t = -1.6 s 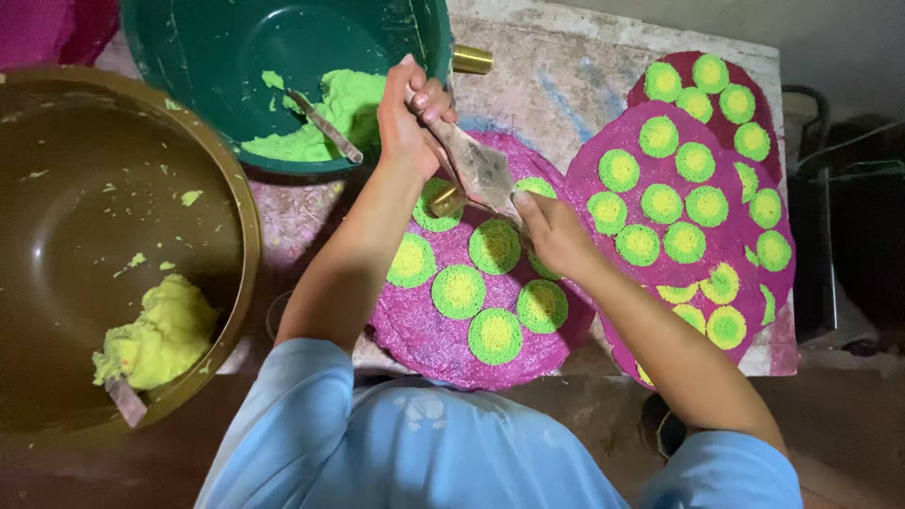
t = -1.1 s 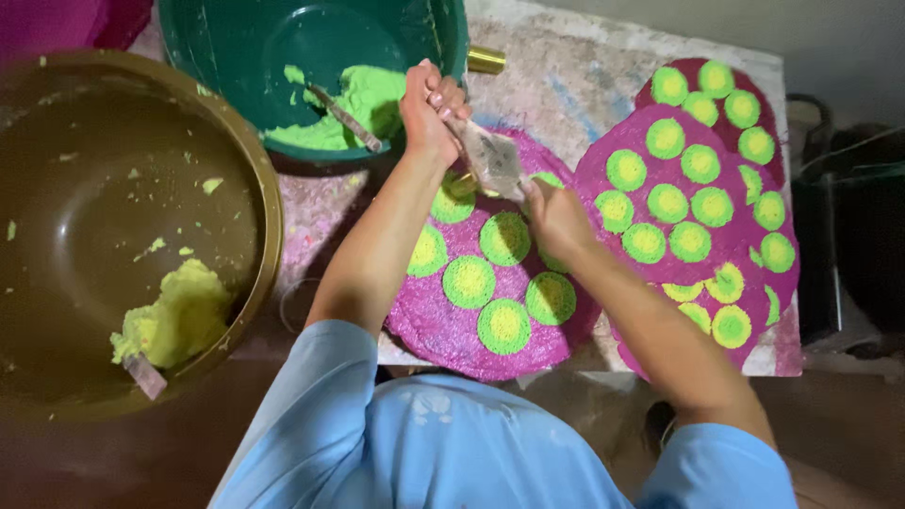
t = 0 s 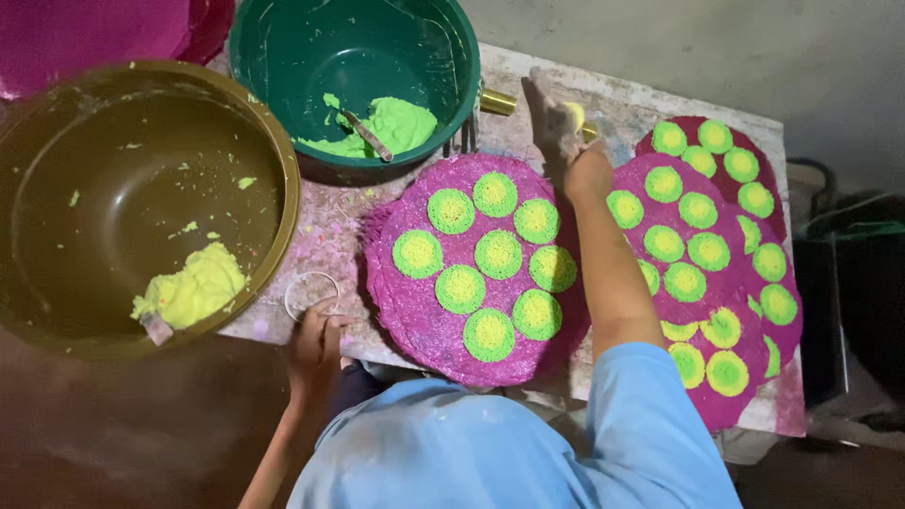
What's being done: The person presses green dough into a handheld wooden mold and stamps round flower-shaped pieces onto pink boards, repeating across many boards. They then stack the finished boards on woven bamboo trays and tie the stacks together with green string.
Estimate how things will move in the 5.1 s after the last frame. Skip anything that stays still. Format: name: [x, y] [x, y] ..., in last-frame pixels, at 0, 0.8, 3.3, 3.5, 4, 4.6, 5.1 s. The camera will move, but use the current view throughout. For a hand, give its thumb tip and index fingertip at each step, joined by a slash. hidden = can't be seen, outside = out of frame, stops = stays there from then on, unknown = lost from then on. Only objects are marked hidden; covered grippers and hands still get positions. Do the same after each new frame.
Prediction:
wooden dough press with brass cylinder: [563, 124] [547, 149] stops
left hand: [335, 315]/[339, 297] [463, 396]/[475, 381] [742, 501]/[717, 488] outside/[757, 496] outside/[784, 498] [838, 347]/[830, 339] [891, 192]/[891, 226]
right hand: [568, 145]/[591, 145] [620, 476]/[627, 472] unknown

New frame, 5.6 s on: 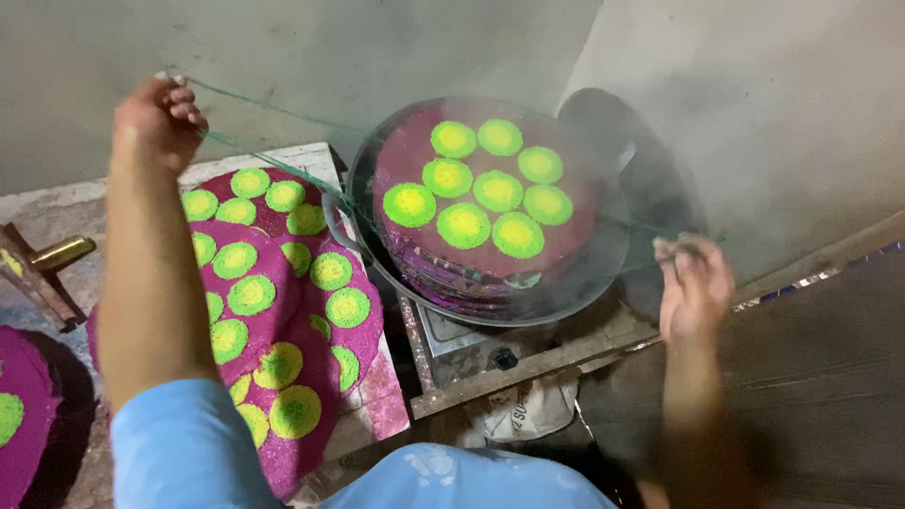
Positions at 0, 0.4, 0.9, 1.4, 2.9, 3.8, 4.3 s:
stack of bamboo trays with green string handles: [484, 219] [500, 221] [477, 136] outside hidden hidden hidden
pink sheet with green-rimmed flowers: [484, 188] [490, 186] [444, 72] outside hidden outside outside
left hand: [182, 56]/[190, 66] outside [219, 101]/[244, 131] unknown
right hand: [675, 256]/[682, 240] [625, 128]/[632, 99] unknown

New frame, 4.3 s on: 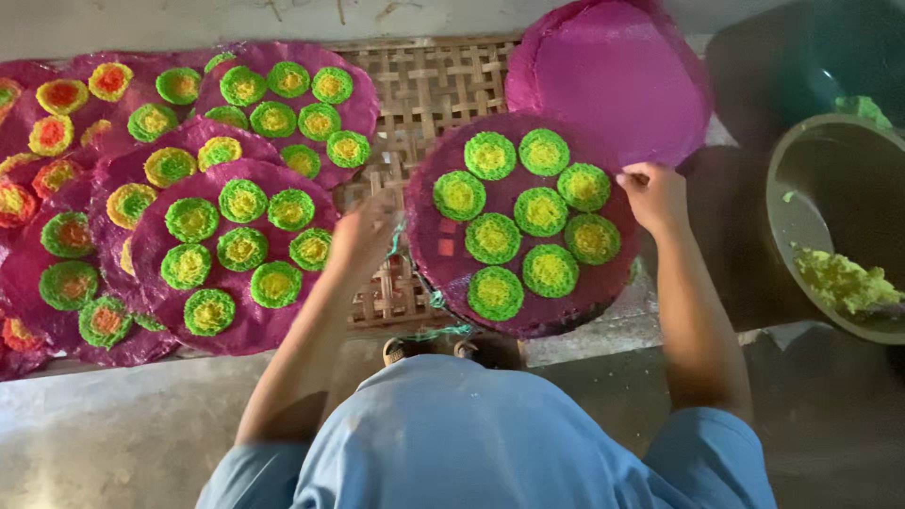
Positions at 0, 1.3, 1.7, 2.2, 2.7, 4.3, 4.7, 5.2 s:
pink sheet with green-rimmed flowers: [523, 219] [343, 111] stops
pink sheet with yellow-rimmed flowers: hidden hidden hidden [508, 225] [508, 225] [508, 225] [503, 211] [381, 126]
dark woven bamboo tray with green string: hidden [517, 229] [490, 228] [769, 121] [781, 120] stops
small maroon spacer cup: hidden hidden hidden [464, 152] [464, 152] [648, 218] hidden hidden
left hand: [397, 216]/[393, 195] [397, 252]/[393, 233] [396, 254]/[399, 238] [462, 193]/[461, 160] [444, 298]/[419, 242] [409, 219]/[392, 203] [408, 215]/[415, 188] [273, 127]/[272, 77]
right hand: [618, 174]/[625, 165] [618, 193]/[629, 190] [609, 213]/[616, 207] [854, 196]/[862, 200] [596, 158]/[591, 150] [619, 208]/[645, 181] [575, 132]/[582, 127] [481, 16]/[484, 14]

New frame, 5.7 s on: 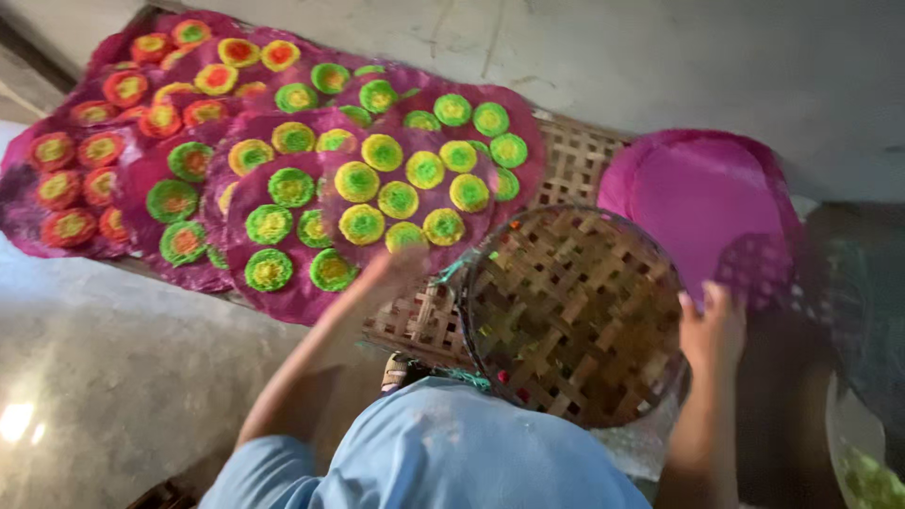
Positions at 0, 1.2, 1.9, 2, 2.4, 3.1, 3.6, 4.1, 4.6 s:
round woven bamboo tray: [573, 314] outside stops
small purple spacer cup: hidden [650, 322] [491, 349] [481, 367] stops
left hand: [425, 250]/[433, 236] [509, 271]/[505, 229] [548, 418]/[575, 386] [550, 419]/[581, 383] [406, 230]/[405, 205] [548, 415]/[584, 386] outside [757, 459]/[761, 466] [769, 392]/[796, 385]
right hand: [680, 292]/[701, 284] [702, 338]/[726, 329] [640, 330]/[575, 286] [638, 331]/[569, 286] [663, 351]/[596, 298] [674, 379]/[606, 301] outside/[764, 452] outside [749, 498]/[747, 467]

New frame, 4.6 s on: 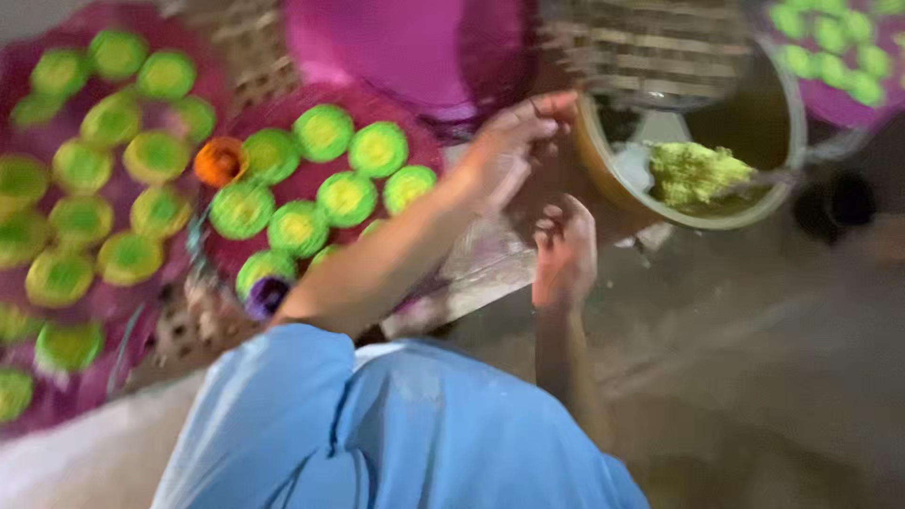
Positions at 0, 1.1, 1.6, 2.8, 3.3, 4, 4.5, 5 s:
pink sheet with green-rimmed flowers: [322, 195] [322, 195] [322, 195] [321, 172] [153, 202] [54, 296] stops
round woven bamboo tray: hidden hidden hidden hidden [340, 221] [324, 194] [574, 18] [611, 12]
small orange spacer cup: [221, 161] [300, 310] [493, 166] [501, 145] stops
small purple spacer cup: [267, 297] [229, 272] [479, 167] hidden hidden hidden hidden hidden
small dark blue spacer cup: hidden hidden hidden hidden hidden hidden [220, 171] [244, 162]
left hand: [536, 129]/[555, 106] [272, 294]/[241, 243] [342, 264]/[304, 199] [220, 202]/[208, 196] outside [259, 271]/[242, 250] [231, 236]/[221, 210] [280, 179]/[212, 133]
right hand: [572, 231]/[564, 206] [323, 328]/[284, 282] [466, 188]/[494, 144] [402, 76]/[407, 73] [231, 85]/[242, 93] [448, 172]/[468, 155] [704, 88]/[702, 85] [420, 81]/[426, 63]

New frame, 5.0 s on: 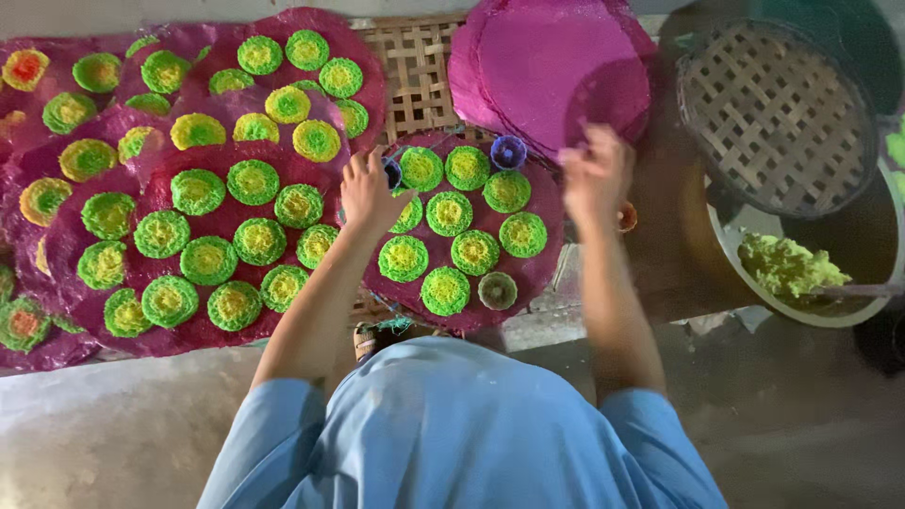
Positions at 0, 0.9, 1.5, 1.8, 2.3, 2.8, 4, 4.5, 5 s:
stack of bamboo trays with green string handles: [455, 238] [455, 238] [455, 238] [455, 238] [478, 236] [493, 245] stops
pink sheet with green-rimmed flowers: [455, 229] [455, 229] [455, 229] [455, 229] [477, 228] [496, 230] [343, 94] stops
round woven bamboo tray: hidden hidden hidden hidden hidden hidden [493, 234] [497, 230] [766, 127]
small dark blue spacer cup: [387, 173] [493, 297] hidden hidden hidden hidden hidden hidden hidden
small blue-violet spacer cup: [508, 151] [253, 164] [620, 227] [625, 213] [626, 205] stops
left hand: [413, 194]/[372, 143] [274, 186]/[235, 151] [430, 259]/[410, 216] [358, 263]/[338, 250] [389, 279]/[382, 265] [367, 222]/[362, 198] [228, 73]/[224, 69] [403, 226]/[390, 198] [406, 214]/[401, 189]
right hand: [565, 139]/[577, 126] [486, 312]/[486, 266] [597, 229]/[638, 194] [599, 206]/[658, 172] [587, 239]/[581, 234] [592, 242]/[603, 232] [522, 130]/[541, 106] [589, 261]/[588, 266] [849, 214]/[842, 210]

